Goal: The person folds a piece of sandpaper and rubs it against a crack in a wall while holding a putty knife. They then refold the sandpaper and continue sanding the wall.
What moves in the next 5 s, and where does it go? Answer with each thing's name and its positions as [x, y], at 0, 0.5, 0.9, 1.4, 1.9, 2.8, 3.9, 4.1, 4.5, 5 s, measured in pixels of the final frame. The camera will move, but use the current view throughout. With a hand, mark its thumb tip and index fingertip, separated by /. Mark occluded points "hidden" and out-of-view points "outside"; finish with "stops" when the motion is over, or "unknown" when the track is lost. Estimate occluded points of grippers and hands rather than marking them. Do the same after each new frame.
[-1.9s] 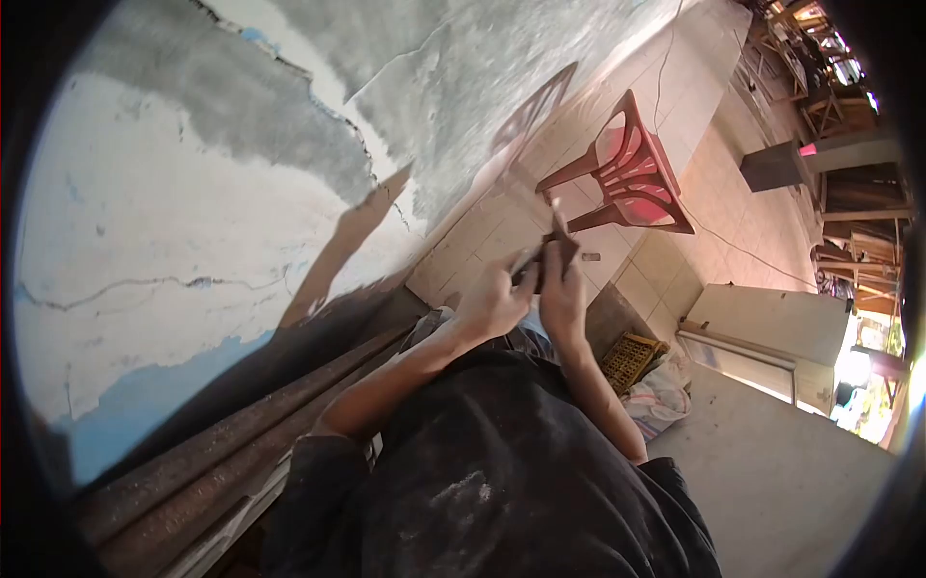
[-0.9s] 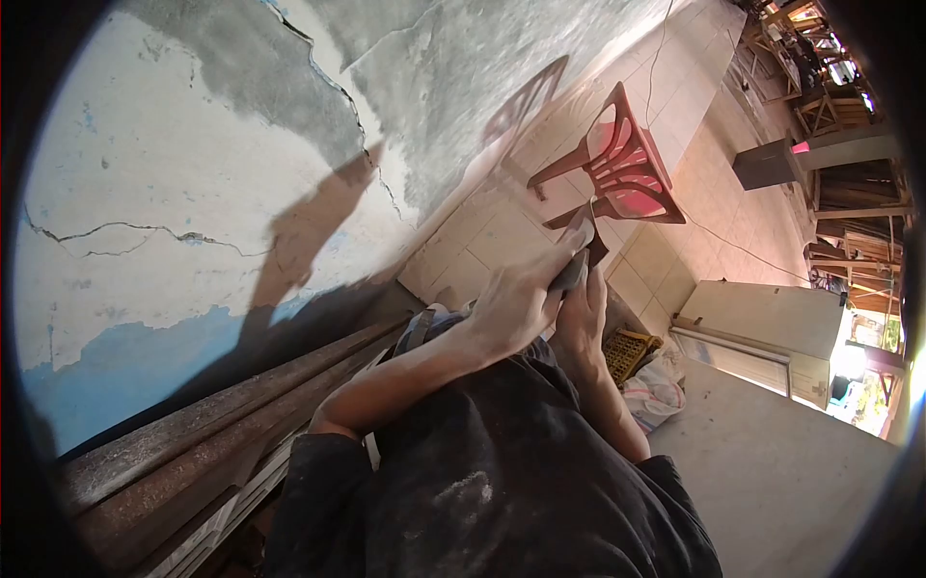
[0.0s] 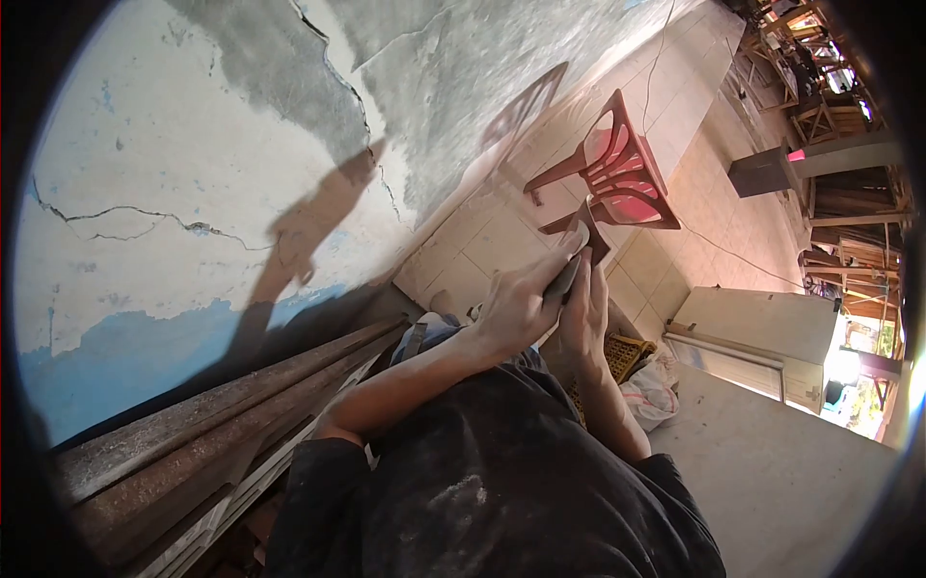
folded brown sandpaper: [593, 238] [570, 246] [568, 250] [557, 253] [547, 245] [560, 242] [545, 227] [537, 229] [523, 253] [510, 244]
putty knife with spare sandpaper: [564, 277] [539, 269] [537, 278] [525, 270] [522, 262] [526, 258] [518, 261] [512, 264] [492, 260] [479, 253]
left hand: [561, 277]/[568, 223] [545, 279]/[553, 238] [538, 275]/[542, 251] [534, 272]/[537, 250] [531, 265]/[534, 239] [541, 253]/[541, 236] [523, 255]/[523, 235] [521, 258]/[521, 237] [508, 251]/[508, 235] [494, 245]/[496, 228]
right hand: [579, 256]/[566, 238] [557, 268]/[550, 246] [556, 266]/[546, 248] [554, 266]/[540, 250] [554, 261]/[537, 252] [565, 255]/[546, 239] [538, 250]/[530, 232] [533, 246]/[519, 238] [526, 269]/[515, 250] [513, 265]/[508, 241]

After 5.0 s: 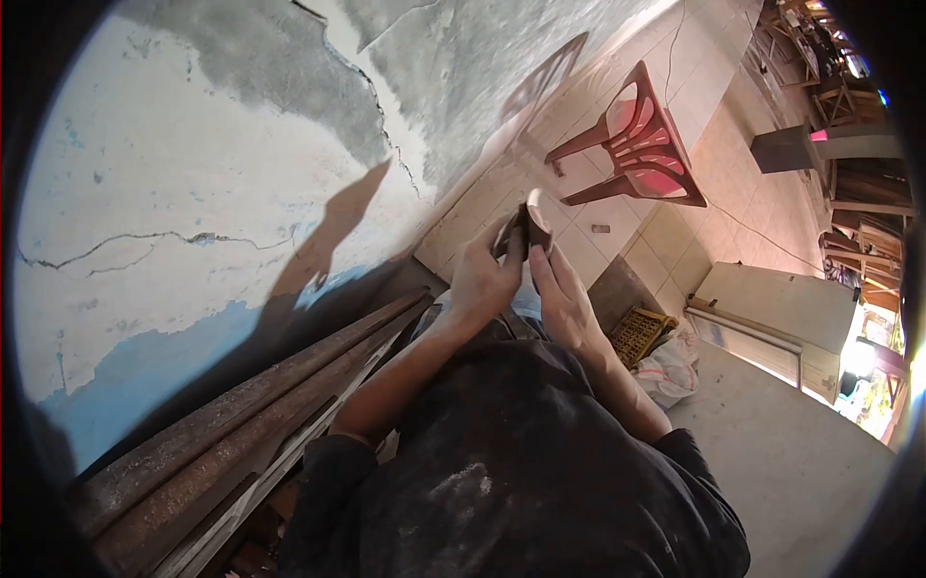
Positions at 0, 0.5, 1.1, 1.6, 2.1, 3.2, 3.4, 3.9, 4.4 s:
folded brown sandpaper: [537, 227] [490, 231] [438, 186] stops
putty knife with spare sandpaper: [505, 237] [325, 259] hidden hidden hidden hidden hidden hidden hidden
left hand: [521, 229]/[522, 211] [332, 231]/[323, 229] [197, 140]/[109, 153] [269, 101]/[146, 124] [301, 48]/[177, 48] [241, 113]/[142, 126] [242, 104]/[137, 111] [293, 88]/[196, 71] unknown
right hand: [540, 250]/[535, 223] [505, 211]/[486, 217] [442, 184]/[432, 190] [442, 185]/[432, 190] [441, 184]/[431, 191] [440, 189]/[427, 196] stops

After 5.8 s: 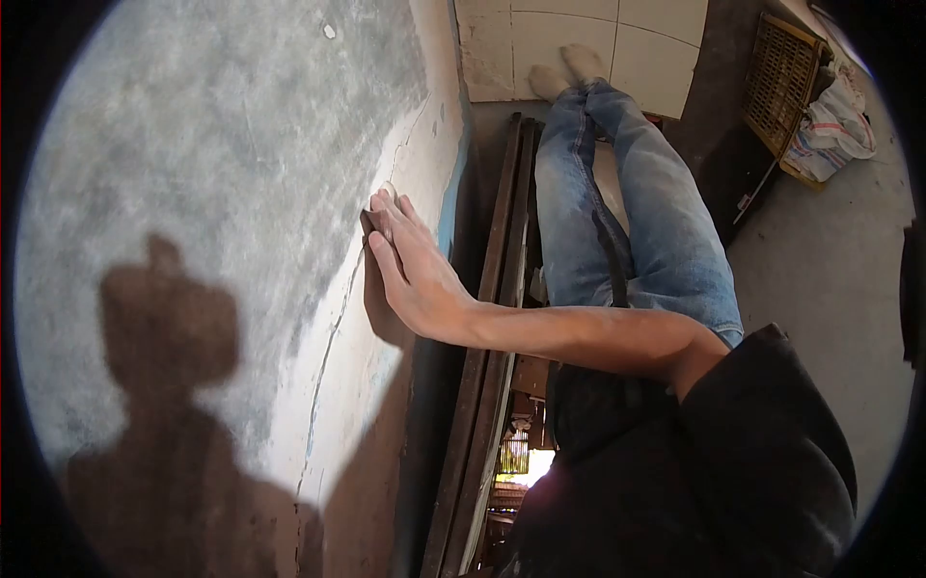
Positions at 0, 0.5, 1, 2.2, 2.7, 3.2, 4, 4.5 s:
folded brown sandpaper: hidden hidden [371, 216] [387, 157] [395, 133] [384, 179] [410, 150] [425, 133]
putty knife with spare sandpaper: hidden hidden hidden [390, 448] [450, 412] [464, 404] [477, 403] [476, 405]

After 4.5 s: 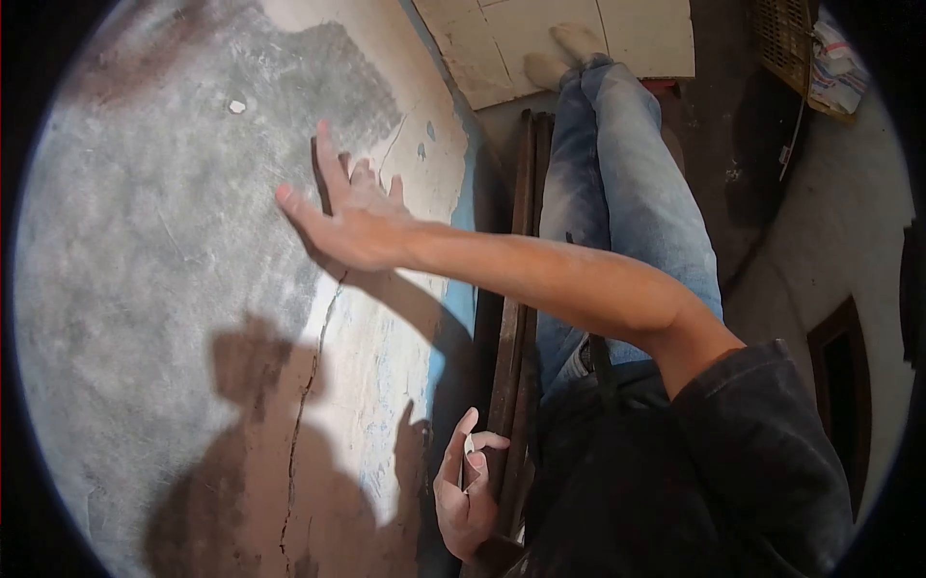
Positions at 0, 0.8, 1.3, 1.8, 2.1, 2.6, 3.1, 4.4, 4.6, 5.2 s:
folded brown sandpaper: [357, 172] [328, 210] [360, 145] [351, 171] [369, 145] [329, 220] [349, 161] [337, 196] [333, 210] [358, 183]
putty knife with spare sandpaper: [469, 455] [470, 448] [469, 454] [473, 453] [469, 457] [473, 454] [469, 460] [481, 451] stops
left hand: [473, 449]/[468, 416] [473, 445]/[470, 413] [477, 453]/[470, 419] [477, 446]/[473, 415] [472, 452]/[469, 419] [477, 450]/[473, 417] [476, 455]/[468, 419] [491, 445]/[482, 412] [498, 445]/[490, 410] [491, 454]/[488, 414]
right hand: [274, 208]/[334, 136] [264, 252]/[312, 162] [285, 186]/[343, 125] [290, 208]/[336, 139] [301, 177]/[351, 125] [270, 273]/[312, 174] [274, 221]/[320, 145] [275, 243]/[313, 156] [278, 292]/[295, 182] [322, 221]/[371, 158]

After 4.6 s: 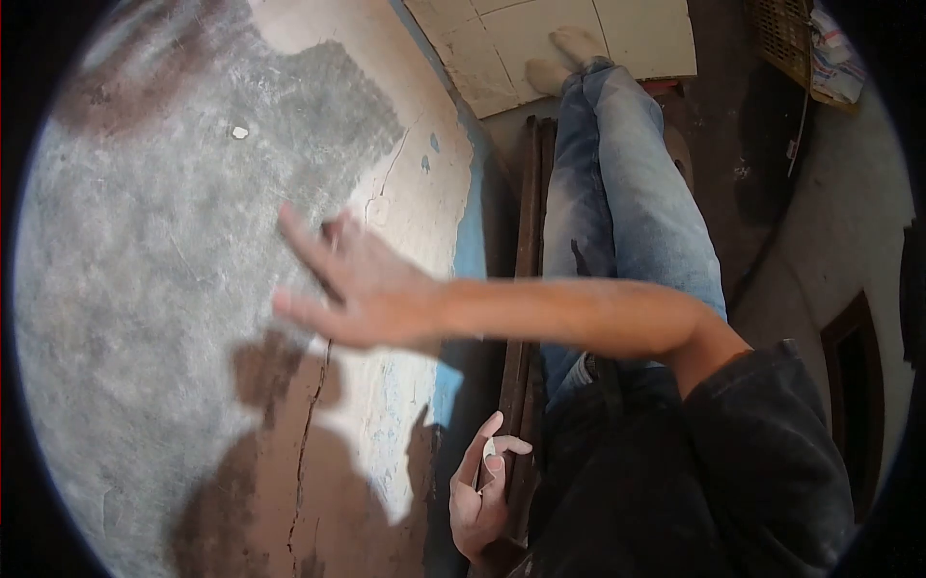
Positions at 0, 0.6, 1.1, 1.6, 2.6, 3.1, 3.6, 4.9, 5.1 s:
folded brown sandpaper: [334, 231] [359, 202] [348, 214] [345, 220] [334, 294] [330, 281] [341, 243] [339, 230] [351, 193]
right hand: [284, 310]/[299, 204] [325, 241]/[372, 177] [349, 231]/[348, 200] [351, 233]/[348, 210] [347, 308]/[341, 273] [341, 304]/[334, 267] [353, 252]/[347, 226] [350, 232]/[348, 211] [350, 216]/[351, 207]

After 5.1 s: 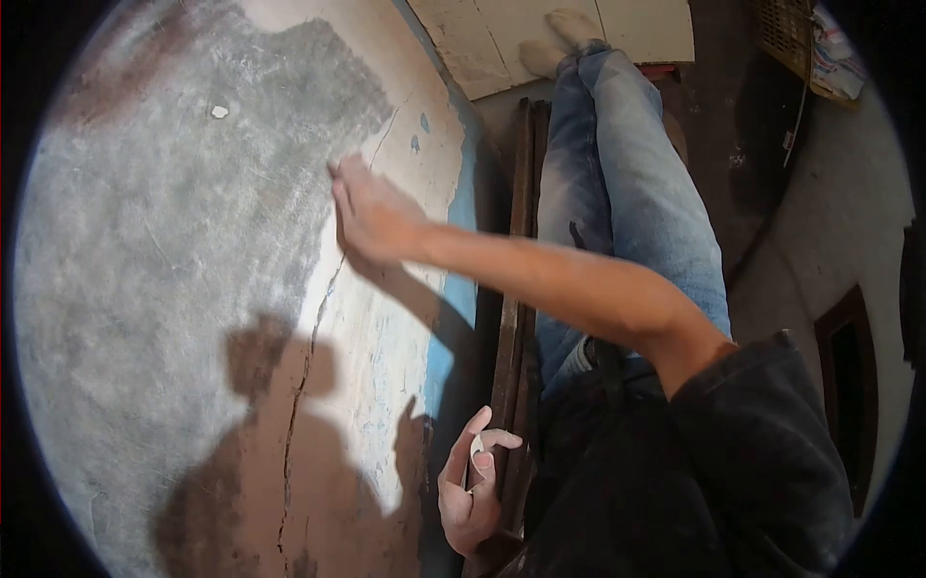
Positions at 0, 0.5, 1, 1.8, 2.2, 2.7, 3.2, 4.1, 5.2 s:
folded brown sandpaper: [336, 172] [328, 197] [365, 136] [303, 283] [279, 352] [266, 387] [259, 461] [282, 536] outside
putty knife with spare sandpaper: [475, 454] [476, 449] [482, 457] [476, 527] outside outside outside outside outside
left hand: [484, 446]/[479, 414] [486, 443]/[480, 413] [490, 449]/[486, 413] [479, 530]/[463, 476] outside outside outside outside outside
right hand: [335, 196]/[336, 187] [340, 201]/[340, 186] [362, 148]/[360, 143] [308, 305]/[313, 268] [280, 363]/[285, 328] [262, 414]/[273, 371] [271, 490]/[264, 431] [304, 537]/[246, 536] outside

